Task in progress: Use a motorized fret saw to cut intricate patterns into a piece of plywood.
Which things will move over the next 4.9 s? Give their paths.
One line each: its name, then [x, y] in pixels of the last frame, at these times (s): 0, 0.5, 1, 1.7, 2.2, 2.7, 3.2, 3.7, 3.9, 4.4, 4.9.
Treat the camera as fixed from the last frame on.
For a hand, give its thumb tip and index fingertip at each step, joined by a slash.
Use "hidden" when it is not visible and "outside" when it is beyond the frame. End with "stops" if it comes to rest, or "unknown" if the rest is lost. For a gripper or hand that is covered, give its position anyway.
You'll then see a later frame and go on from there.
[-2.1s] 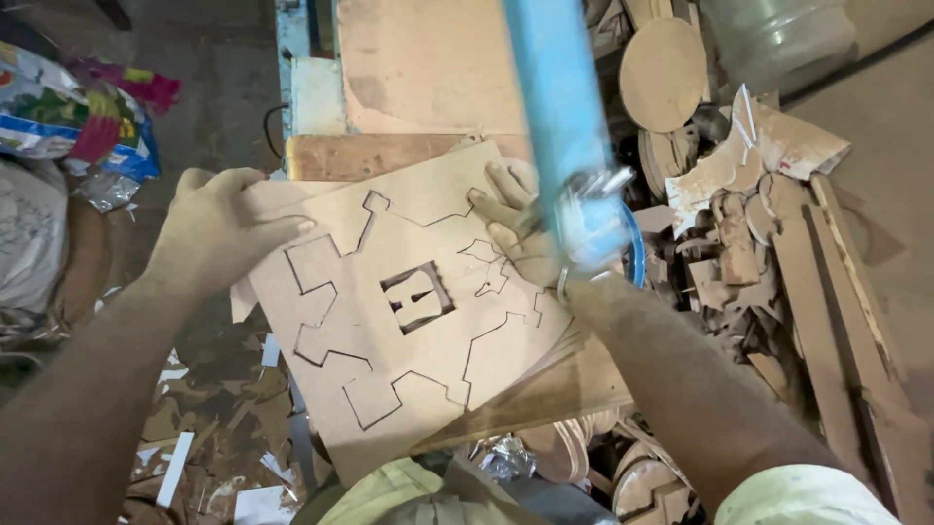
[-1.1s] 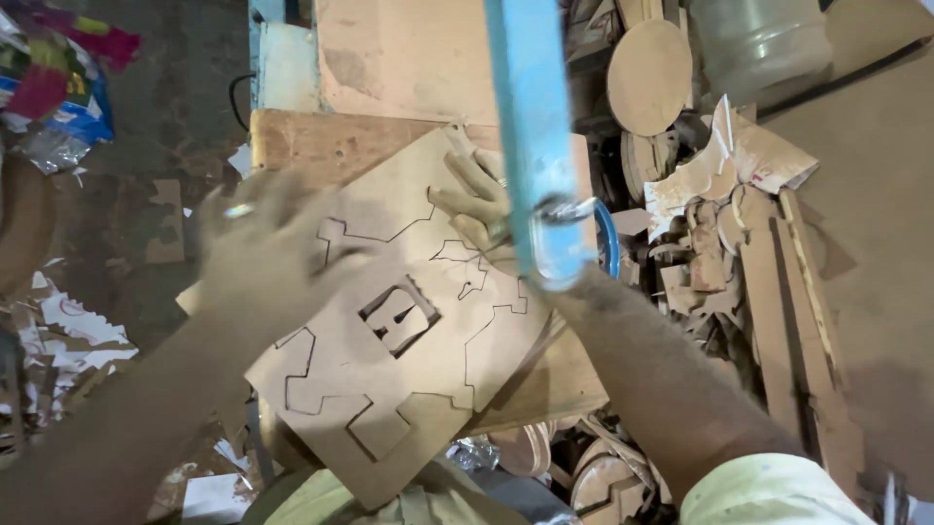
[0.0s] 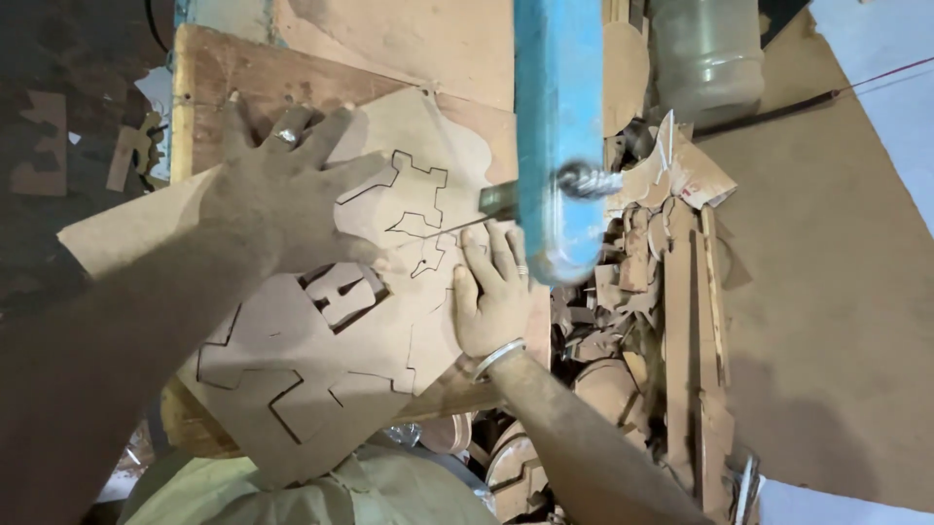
plywood sheet with cut pattern: [343, 295] [341, 298] [347, 296] [357, 296] [362, 298] [367, 299] [369, 297] [352, 299] [346, 291] [338, 288] [326, 255]
left hand: [385, 267]/[380, 156] [384, 264]/[375, 149] [386, 265]/[372, 152] [393, 257]/[374, 150] [395, 256]/[361, 155] [401, 259]/[361, 157] [407, 259]/[363, 156] [387, 267]/[384, 160] [379, 265]/[382, 166] [372, 261]/[383, 167] [362, 240]/[410, 156]
right hand: [455, 271]/[464, 235] [458, 273]/[464, 241] [461, 266]/[469, 235] [471, 255]/[470, 221] [472, 253]/[470, 224] [474, 246]/[464, 213] [472, 242]/[465, 208] [470, 263]/[468, 225] [469, 267]/[468, 229] [464, 268]/[466, 245] [447, 287]/[462, 257]

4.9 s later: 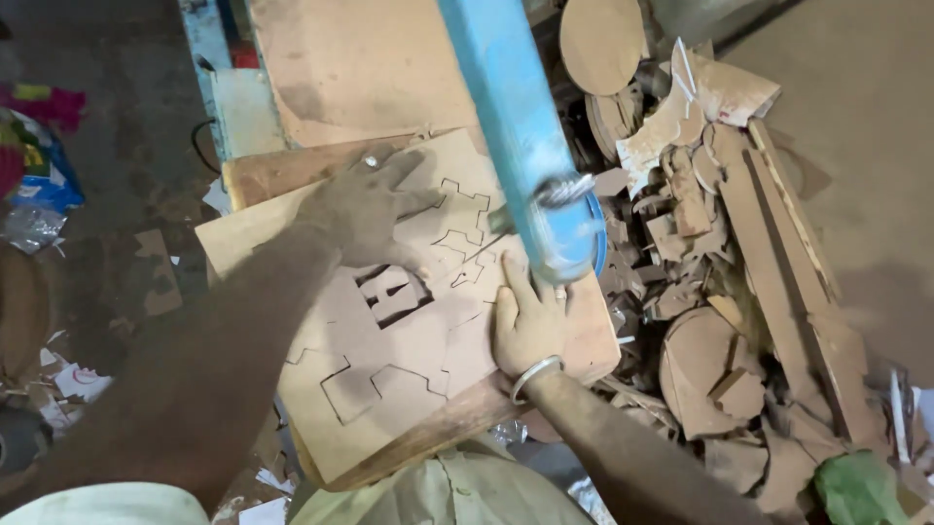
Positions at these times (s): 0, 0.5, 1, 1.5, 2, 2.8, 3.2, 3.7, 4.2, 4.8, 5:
plywood sheet with cut pattern: [393, 296] [394, 299] [399, 302] [399, 305] [404, 307] [412, 308] stops
left hand: [417, 277]/[436, 193] [425, 276]/[435, 192] [426, 275]/[435, 188] [424, 274]/[420, 185] [427, 273]/[406, 188] [432, 274]/[393, 190] [430, 270]/[388, 197] [428, 268]/[381, 194] [431, 272]/[382, 197] [429, 270]/[376, 200] [428, 269]/[376, 204]
right hand: [501, 294]/[508, 264] [502, 287]/[505, 261] [506, 276]/[509, 255] [503, 264]/[505, 246] [500, 254]/[511, 227] [498, 243]/[489, 219] [497, 227]/[487, 194] [489, 211]/[476, 202] [485, 199]/[477, 197] [507, 235]/[500, 229] [506, 244]/[498, 236]

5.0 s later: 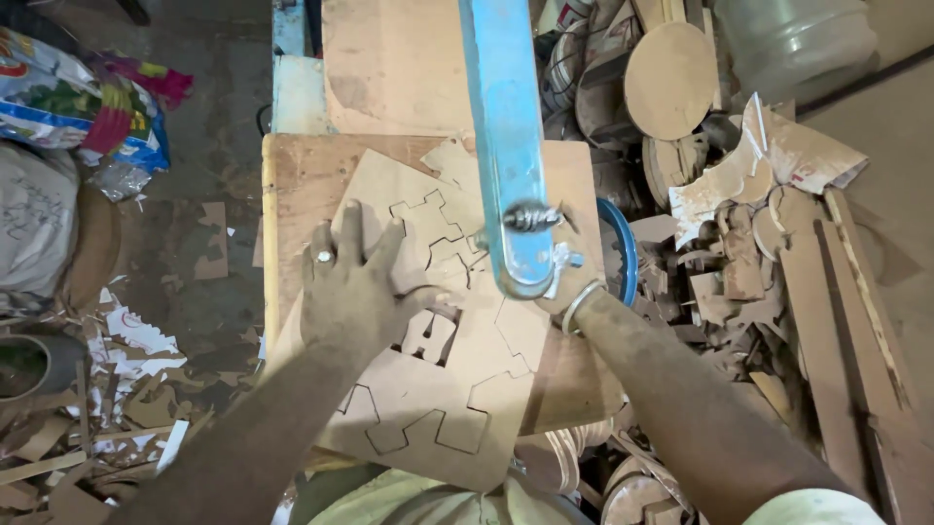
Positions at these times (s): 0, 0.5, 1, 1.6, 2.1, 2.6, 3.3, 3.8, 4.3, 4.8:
plywood sheet with cut pattern: [425, 330] [429, 329] [431, 323] [434, 322] [415, 318] [411, 310] [416, 310] [406, 299] [401, 298] [387, 297]
left hand: [438, 295]/[400, 224] [450, 294]/[397, 219] [452, 291]/[394, 218] [448, 288]/[391, 222] [433, 284]/[396, 209] [387, 224]/[351, 167] [320, 177]/[295, 162] [271, 329]/[281, 327] [285, 333]/[292, 323] [245, 357]/[275, 344]
right hand: [528, 282]/[522, 274] [521, 293]/[515, 281] [517, 298]/[511, 283] [499, 245]/[492, 221] [516, 262]/[524, 254] [524, 294]/[533, 264] [530, 308]/[542, 268] [528, 307]/[560, 265] [570, 362]/[599, 323] [598, 439]/[592, 431]

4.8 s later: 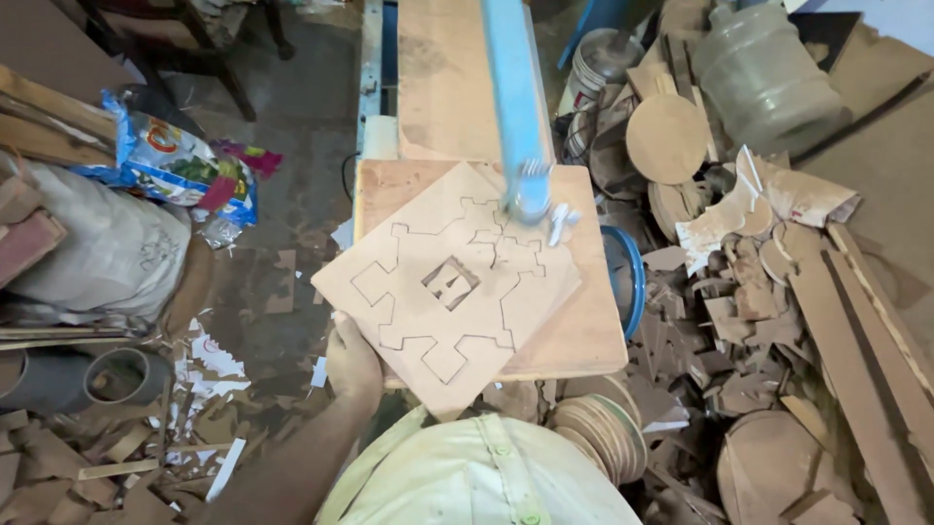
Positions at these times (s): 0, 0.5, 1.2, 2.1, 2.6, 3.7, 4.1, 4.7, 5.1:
plywood sheet with cut pattern: [450, 283] [455, 290] [459, 283] [458, 275] [459, 274] [457, 279] [483, 307] stops
metal key on white cord: hidden hidden hidden hidden hidden [613, 397] [742, 461] [784, 443] [827, 425]
left hand: [344, 314]/[361, 320] [338, 320]/[346, 331] [328, 319]/[345, 330] [326, 318]/[332, 333] [338, 318]/[340, 334] [333, 306]/[332, 326] [329, 235]/[312, 228] [583, 192]/[542, 152] [574, 187]/[536, 160]
right hand: [647, 479]/[640, 474] [653, 482]/[651, 458] [655, 496]/[655, 477] [558, 369]/[556, 369] [525, 365]/[522, 369] [605, 408]/[592, 413] outside/[773, 508] unknown

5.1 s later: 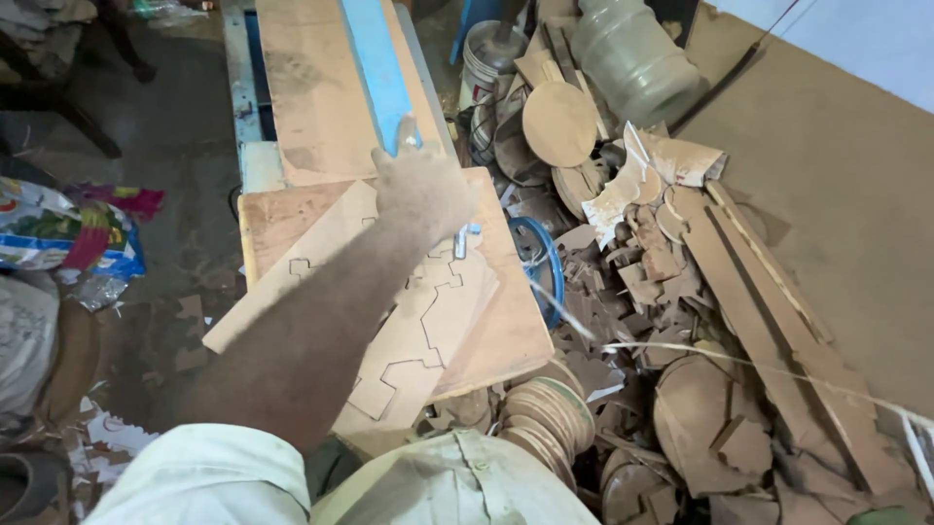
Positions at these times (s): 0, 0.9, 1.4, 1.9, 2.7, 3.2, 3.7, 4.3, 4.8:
plywood sheet with cut pattern: [401, 328] [401, 328] [401, 328] [401, 328] [401, 328] [401, 328] [341, 336] [326, 329] [333, 317]
metal key on white cord: [744, 365] [503, 175] [494, 134] [506, 111] [578, 413] hidden hidden hidden hidden
left hand: [481, 180]/[441, 159] [459, 177]/[439, 162] [478, 151]/[453, 155] [465, 140]/[453, 134] [432, 94]/[413, 76] [310, 419]/[309, 419] [335, 404]/[337, 399] [311, 364]/[298, 358] [309, 356]/[277, 351]
right hand: [909, 329]/[893, 326] [532, 110]/[525, 132] [499, 106]/[495, 124] [527, 81]/[532, 107] [604, 382]/[604, 386] [522, 290]/[521, 276] [480, 272]/[484, 272] [490, 289]/[484, 292] [463, 280]/[471, 292]

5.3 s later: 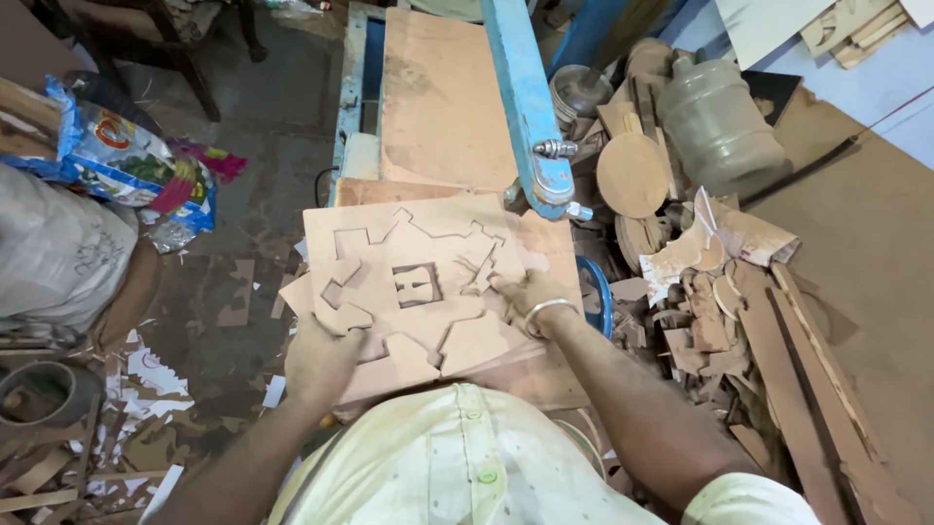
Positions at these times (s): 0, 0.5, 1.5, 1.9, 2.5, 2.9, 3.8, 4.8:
plywood sheet with cut pattern: [416, 286] [413, 283] [411, 287] [411, 287] [410, 286] [408, 284] [456, 278] [456, 278]
plywood offcut frame: hidden hidden hidden hidden [418, 290] [424, 287] [499, 297] outside
left hand: [361, 333]/[320, 325] [355, 334]/[321, 319] [352, 338]/[350, 317] [348, 302]/[351, 293] [357, 284]/[324, 274] [365, 284]/[357, 264] [401, 234]/[413, 240] [243, 286]/[247, 291]
right hand: [492, 284]/[508, 286] [504, 287]/[524, 293] [484, 251]/[509, 243] [489, 256]/[519, 252] [498, 255]/[521, 254] [501, 258]/[514, 246] [615, 274]/[592, 272] outside

